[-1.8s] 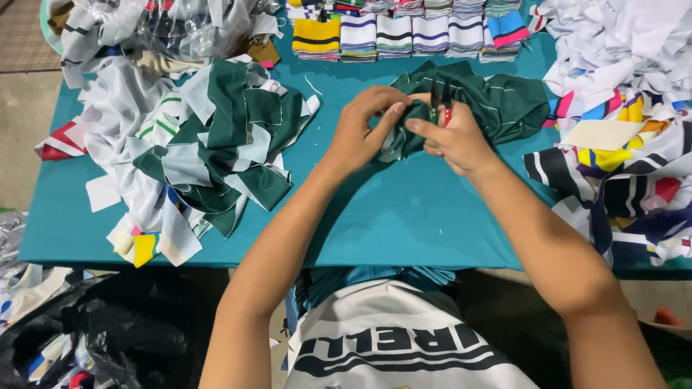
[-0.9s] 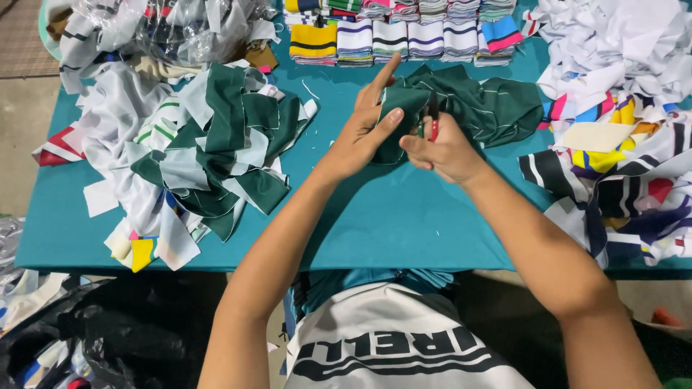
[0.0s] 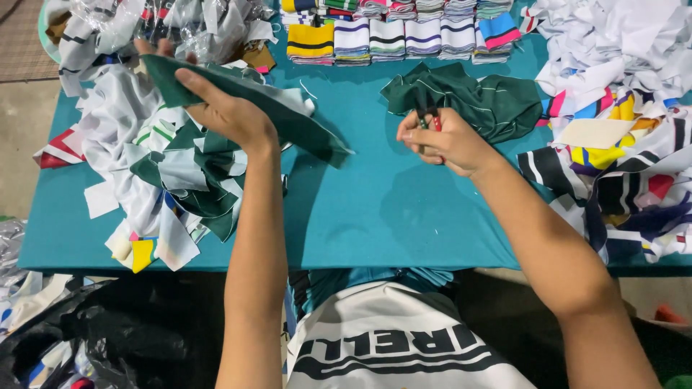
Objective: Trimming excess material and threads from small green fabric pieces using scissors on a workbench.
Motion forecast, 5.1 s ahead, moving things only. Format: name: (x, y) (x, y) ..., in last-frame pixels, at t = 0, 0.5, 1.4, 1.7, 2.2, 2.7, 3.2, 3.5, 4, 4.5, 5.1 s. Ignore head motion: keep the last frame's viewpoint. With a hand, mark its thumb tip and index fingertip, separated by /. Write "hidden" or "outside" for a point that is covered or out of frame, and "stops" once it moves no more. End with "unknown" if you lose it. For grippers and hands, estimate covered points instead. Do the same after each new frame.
red-handled thread snips: (429, 119) (471, 93) (449, 105) (435, 119) (461, 97) (516, 57) (505, 70) (461, 93) (527, 61) (440, 109) (472, 88)
narrow green fabric strip: (262, 108) (268, 129) stops
green fabric piece with white pinstripes: (465, 99) (449, 99) (413, 101) (417, 111) (402, 91) (429, 103) (433, 108) (411, 111) (390, 88) (383, 95) (400, 103)
left hand: (189, 77)/(158, 57) (178, 48)/(182, 64) (325, 75)/(342, 65) (422, 146)/(402, 118) (351, 87)/(358, 87) (393, 112)/(365, 106) (378, 96)/(361, 113) (411, 122)/(414, 142) (348, 81)/(343, 92) (344, 75)/(348, 82) (378, 95)/(371, 108)
right hand: (402, 133)/(401, 139) (445, 86)/(455, 84) (444, 111)/(438, 93) (425, 120)/(417, 109) (466, 108)/(448, 83) (464, 85)/(480, 61) (475, 81)/(473, 80) (426, 113)/(425, 107) (484, 66)/(497, 55) (424, 115)/(423, 108) (433, 100)/(443, 60)

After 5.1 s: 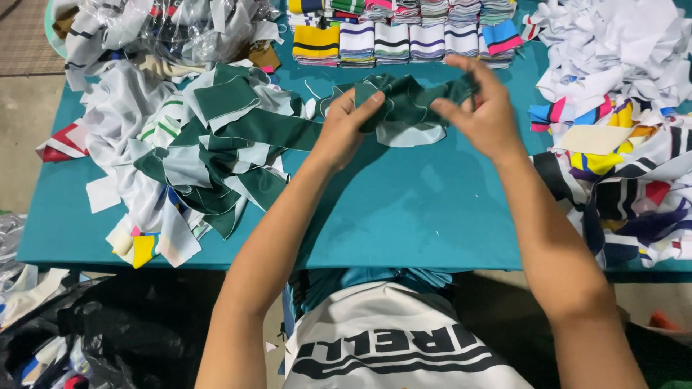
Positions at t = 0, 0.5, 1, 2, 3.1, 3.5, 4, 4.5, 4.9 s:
red-handled thread snips: (474, 92) (469, 103) (440, 111) (545, 79) (493, 106) (488, 109) (491, 102) (479, 111) (508, 92)
green fabric piece with white pinstripes: (404, 104) (410, 116) (388, 136) (426, 98) (423, 120) (422, 116) (422, 123) (409, 117) (418, 109)
left hand: (382, 97)/(374, 109) (375, 83)/(414, 134) (368, 90)/(384, 101) (379, 111)/(388, 79) (376, 102)/(359, 115) (373, 111)/(365, 118) (395, 124)/(385, 120) (373, 132)/(347, 126) (362, 98)/(358, 91)
right hand: (435, 103)/(446, 64) (438, 118)/(435, 104) (408, 131)/(418, 127) (522, 100)/(527, 97) (459, 125)/(473, 120) (456, 135)/(468, 113) (467, 104)/(480, 120) (464, 129)/(474, 133) (468, 91)/(483, 102)

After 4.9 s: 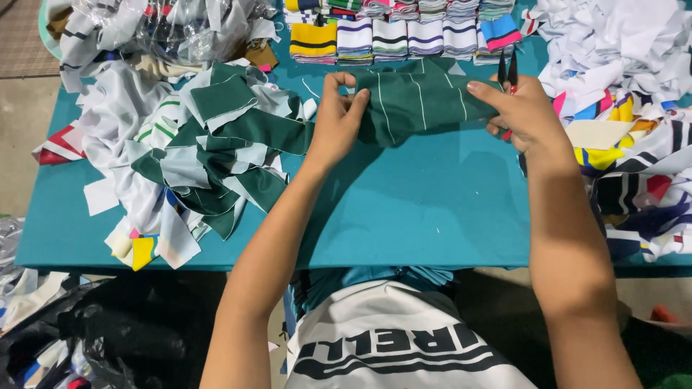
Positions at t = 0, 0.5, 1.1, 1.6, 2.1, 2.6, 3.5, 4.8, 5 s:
red-handled thread snips: (508, 84) (498, 85) (487, 92) (485, 86) (476, 86) (438, 147) (425, 125) (423, 132) (424, 133)
green fabric piece with white pinstripes: (417, 103) (416, 103) (416, 101) (414, 94) (410, 91) stops
left hand: (360, 92)/(356, 86) (370, 96)/(377, 74) (376, 112)/(391, 100) (371, 104)/(393, 99) (379, 101)/(397, 96) (379, 98)/(377, 67) (397, 79)/(393, 48) (409, 98)/(399, 57) (409, 99)/(399, 56)
right hand: (467, 83)/(483, 95) (471, 93)/(486, 100) (473, 101)/(479, 93) (470, 86)/(478, 84) (464, 86)/(471, 85) (421, 103)/(404, 126) (427, 88)/(410, 127) (422, 102)/(409, 128) (424, 100)/(409, 128)

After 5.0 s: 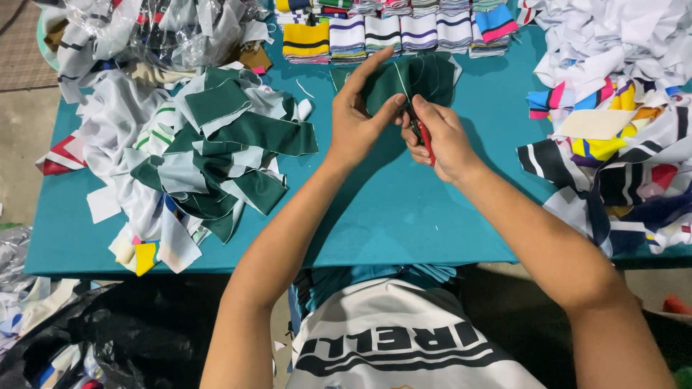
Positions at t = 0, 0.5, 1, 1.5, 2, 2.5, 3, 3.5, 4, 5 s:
left hand: (401, 96)/(389, 53) (402, 98)/(388, 53) (401, 97)/(386, 49) (405, 100)/(391, 49) (407, 103)/(393, 49) (410, 106)/(395, 52) (411, 110)/(397, 53) (415, 112)/(402, 55) (418, 115)/(407, 55) (422, 119)/(410, 55)
right hand: (417, 96)/(403, 125) (416, 97)/(407, 126) (415, 98)/(405, 125) (415, 99)/(409, 127) (415, 99)/(407, 128) (418, 96)/(410, 129) (418, 97)/(412, 128) (420, 96)/(415, 126) (423, 95)/(418, 127) (424, 94)/(421, 126)

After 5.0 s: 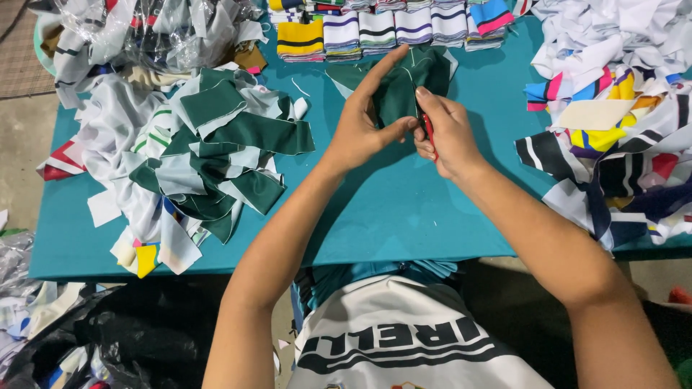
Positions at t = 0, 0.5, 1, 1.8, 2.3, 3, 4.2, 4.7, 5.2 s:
red-handled thread snips: (425, 123) (425, 123) (427, 122) (426, 119) (433, 95) (484, 60) (417, 120) stops
green fabric piece with white pinstripes: (407, 82) (406, 83) (406, 84) (403, 82) (389, 82) (401, 73) (404, 84) stops
left hand: (418, 115)/(404, 50) (416, 115)/(400, 50) (420, 122)/(407, 52) (412, 117)/(402, 49) (351, 80)/(351, 48) (351, 70)/(350, 35) (391, 101)/(384, 48) (396, 101)/(388, 49) (397, 100)/(388, 46)
right hand: (420, 90)/(417, 122) (419, 91)/(415, 125) (421, 88)/(420, 123) (421, 90)/(416, 120) (420, 102)/(428, 86) (481, 54)/(468, 41) (410, 97)/(399, 106) (411, 97)/(411, 110) (412, 96)/(414, 111)

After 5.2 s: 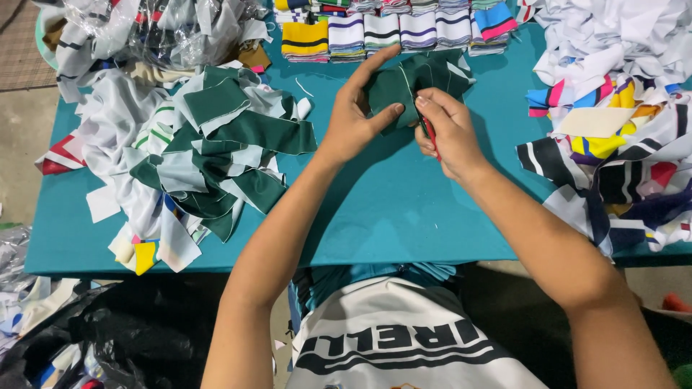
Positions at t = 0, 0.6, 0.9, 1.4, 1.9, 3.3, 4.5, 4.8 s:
red-handled thread snips: (427, 125) (427, 125) (428, 125) (429, 126) (430, 127) (432, 126) (463, 79) (503, 60)
green fabric piece with white pinstripes: (412, 83) (412, 82) (411, 83) (410, 85) (409, 88) (410, 93) (393, 71) (422, 90)
left hand: (403, 103)/(396, 49) (402, 104)/(395, 50) (407, 109)/(401, 53) (409, 112)/(404, 54) (411, 115)/(404, 55) (414, 124)/(411, 59) (341, 65)/(336, 25) (389, 98)/(394, 69)
right hand: (418, 100)/(419, 114) (418, 98)/(417, 112) (419, 97)/(420, 112) (420, 96)/(421, 113) (421, 96)/(423, 114) (422, 96)/(431, 119) (443, 72)/(443, 52) (504, 61)/(497, 36)

